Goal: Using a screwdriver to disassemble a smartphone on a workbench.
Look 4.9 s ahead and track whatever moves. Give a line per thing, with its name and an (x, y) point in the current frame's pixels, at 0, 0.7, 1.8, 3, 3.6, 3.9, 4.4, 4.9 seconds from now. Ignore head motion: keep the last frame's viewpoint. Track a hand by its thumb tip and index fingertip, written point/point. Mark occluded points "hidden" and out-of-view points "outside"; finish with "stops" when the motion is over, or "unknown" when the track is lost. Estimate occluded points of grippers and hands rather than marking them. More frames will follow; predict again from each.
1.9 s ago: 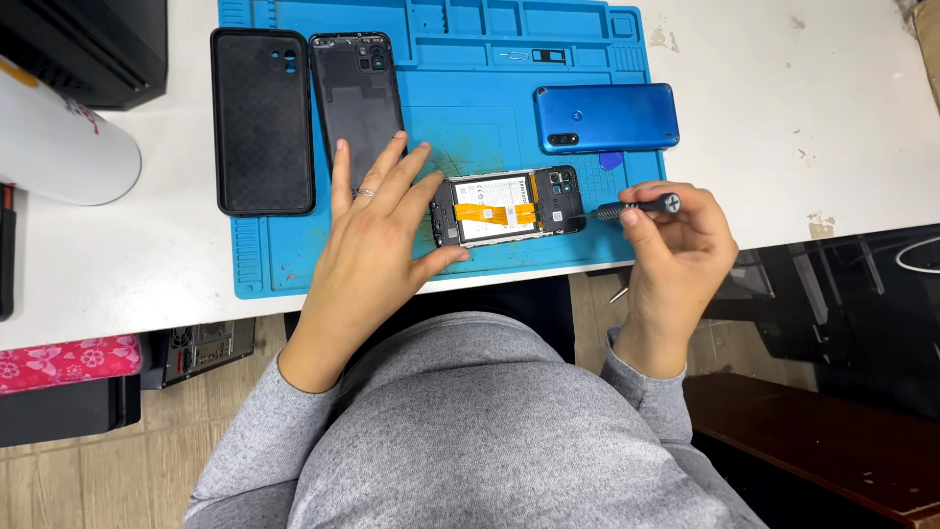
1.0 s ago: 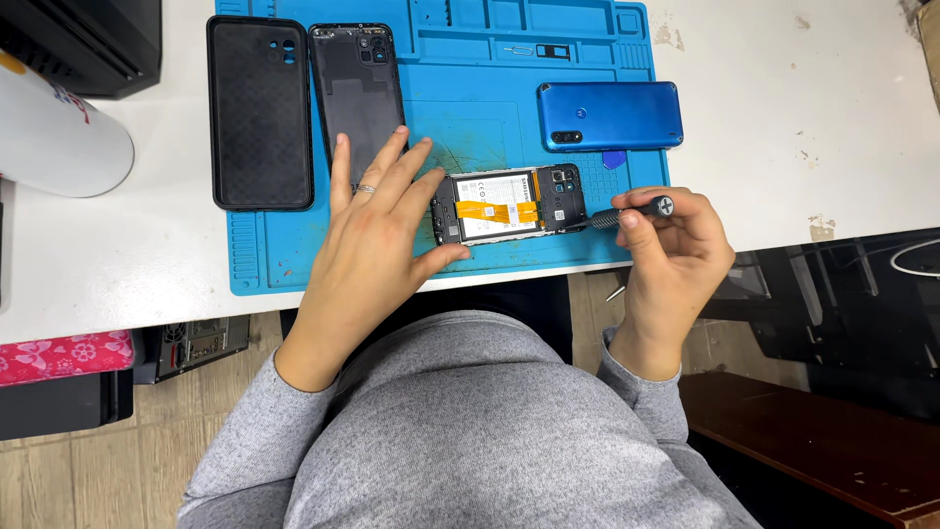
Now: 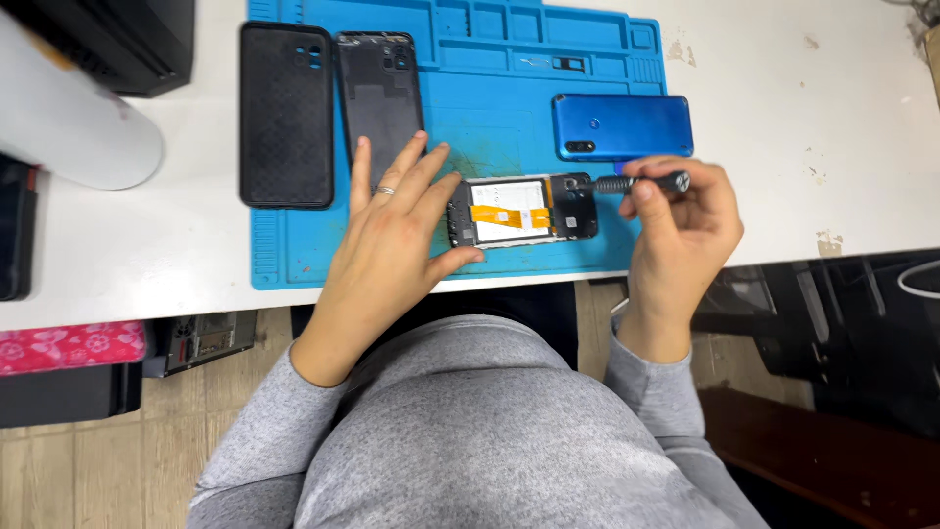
gray precision screwdriver: (634, 184) outside hidden (621, 203) (619, 206) (619, 207) (606, 203) (593, 198)
left hand: (483, 260)/(458, 179) (483, 262)/(458, 183) (483, 254)/(457, 178) (487, 253)/(450, 170) (471, 210)/(357, 107) (473, 212)/(369, 108) (486, 242)/(451, 180) (477, 244)/(448, 192)
right hand: (640, 173)/(653, 177) outside unknown

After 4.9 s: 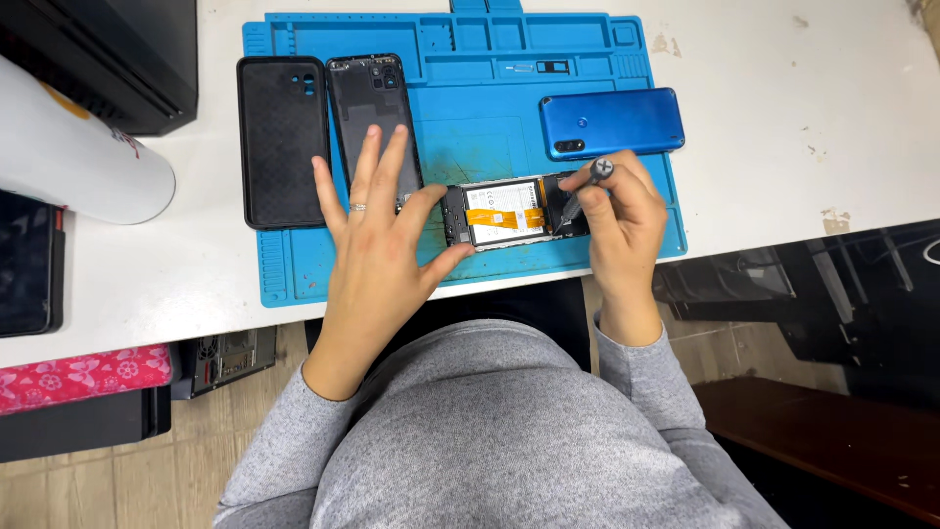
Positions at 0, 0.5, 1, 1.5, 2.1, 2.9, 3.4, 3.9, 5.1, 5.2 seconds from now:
gray precision screwdriver: (583, 191) (589, 199) (580, 200) (586, 196) (589, 199) (593, 202) (599, 214) stops
right hand: (591, 188)/(568, 191) (590, 192)/(593, 190) (566, 196)/(570, 192) (590, 187)/(575, 185) (600, 191)/(597, 178) (595, 185)/(594, 183) (587, 200)/(593, 211) (603, 199)/(598, 196) (593, 201)/(603, 198) (597, 206)/(595, 199)

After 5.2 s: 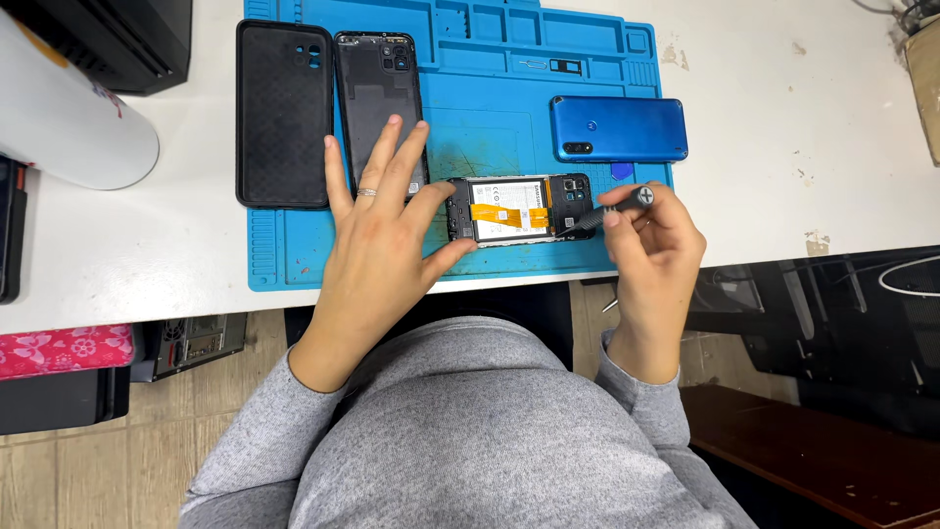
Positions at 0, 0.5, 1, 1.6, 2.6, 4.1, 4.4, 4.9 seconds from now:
right hand: (608, 209)/(607, 202) (608, 204)/(619, 203) (600, 205)/(603, 208) (598, 209)/(603, 212) (612, 207)/(617, 190) (607, 201)/(626, 198) (613, 212)/(602, 207) (610, 215)/(610, 194)

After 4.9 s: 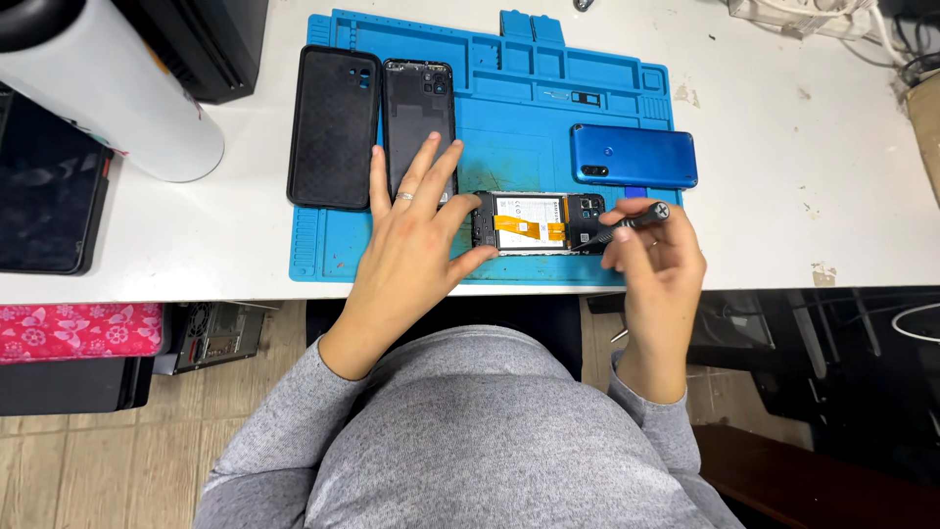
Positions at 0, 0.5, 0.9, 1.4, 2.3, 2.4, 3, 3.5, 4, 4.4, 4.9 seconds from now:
gray precision screwdriver: (624, 226) (618, 219) (627, 221) (623, 224) (637, 224) (645, 229) (626, 279) (623, 282) (582, 305) (563, 305) (567, 306)
right hand: (621, 228)/(621, 209) (616, 221)/(618, 210) (627, 220)/(626, 209) (624, 224)/(624, 215) (645, 216)/(643, 213) (648, 223)/(650, 220) (628, 283)/(632, 278) (623, 289)/(630, 284) (574, 313)/(574, 304) (553, 310)/(549, 308) (554, 308)/(555, 309)

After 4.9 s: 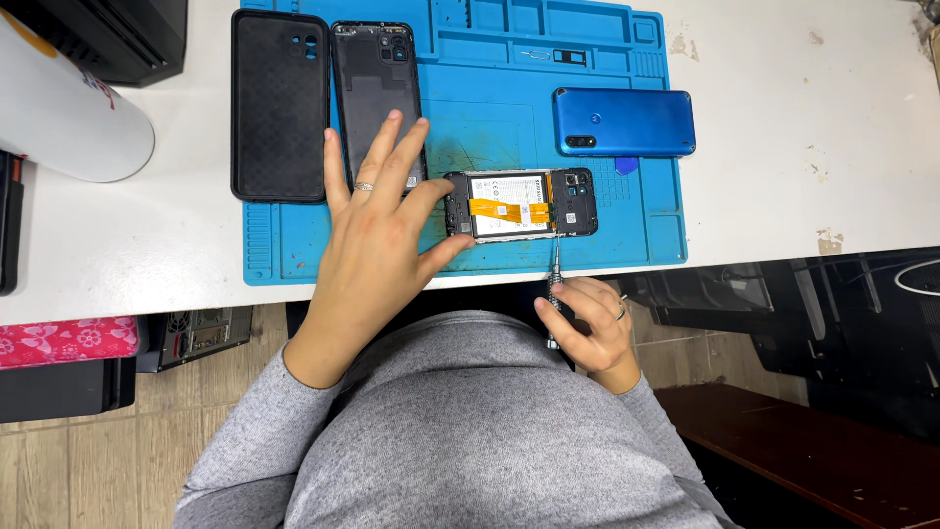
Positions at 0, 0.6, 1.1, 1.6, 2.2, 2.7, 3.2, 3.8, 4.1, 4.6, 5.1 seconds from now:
gray precision screwdriver: (555, 297) (590, 282) (632, 104) outside outside outside (644, 86) (685, 175) (687, 174) (686, 180) (684, 172)
left hand: (473, 239)/(449, 194) (472, 243)/(447, 196) (479, 247)/(453, 198) (469, 249)/(449, 204) (469, 248)/(448, 204) (470, 248)/(450, 203) (470, 243)/(446, 200) (486, 248)/(446, 171) (481, 245)/(449, 173) (470, 253)/(447, 187) (471, 253)/(449, 187)
right hand: (542, 298)/(542, 301) (583, 282)/(580, 280) (635, 112)/(642, 98) outside outside outside (646, 74)/(642, 62) (714, 160)/(688, 163) (714, 159)/(691, 162) (712, 159)/(696, 163) (704, 157)/(693, 161)

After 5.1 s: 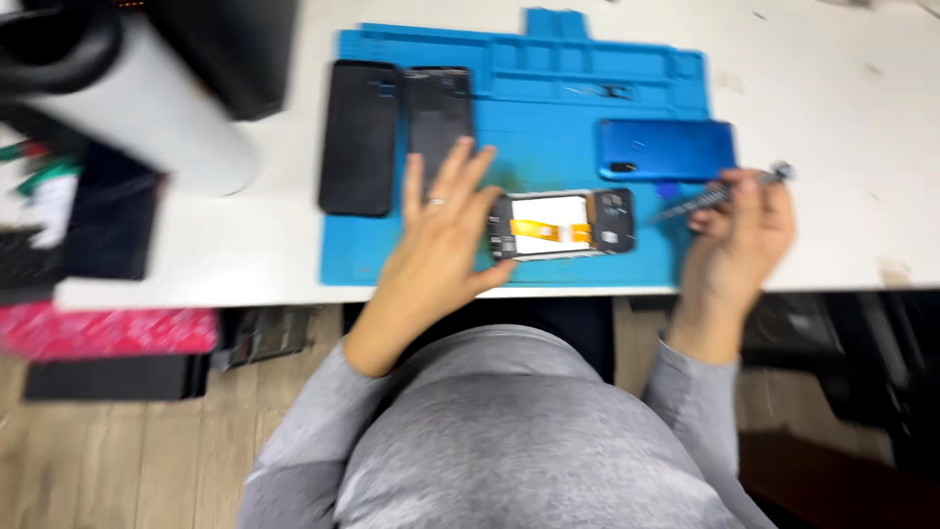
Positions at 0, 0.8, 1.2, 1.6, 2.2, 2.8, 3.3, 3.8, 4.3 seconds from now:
opened smartphone with exposed battery: (561, 223) (573, 218) (571, 217) (572, 222) (580, 221) (584, 222) (577, 224) (566, 219) (561, 221)

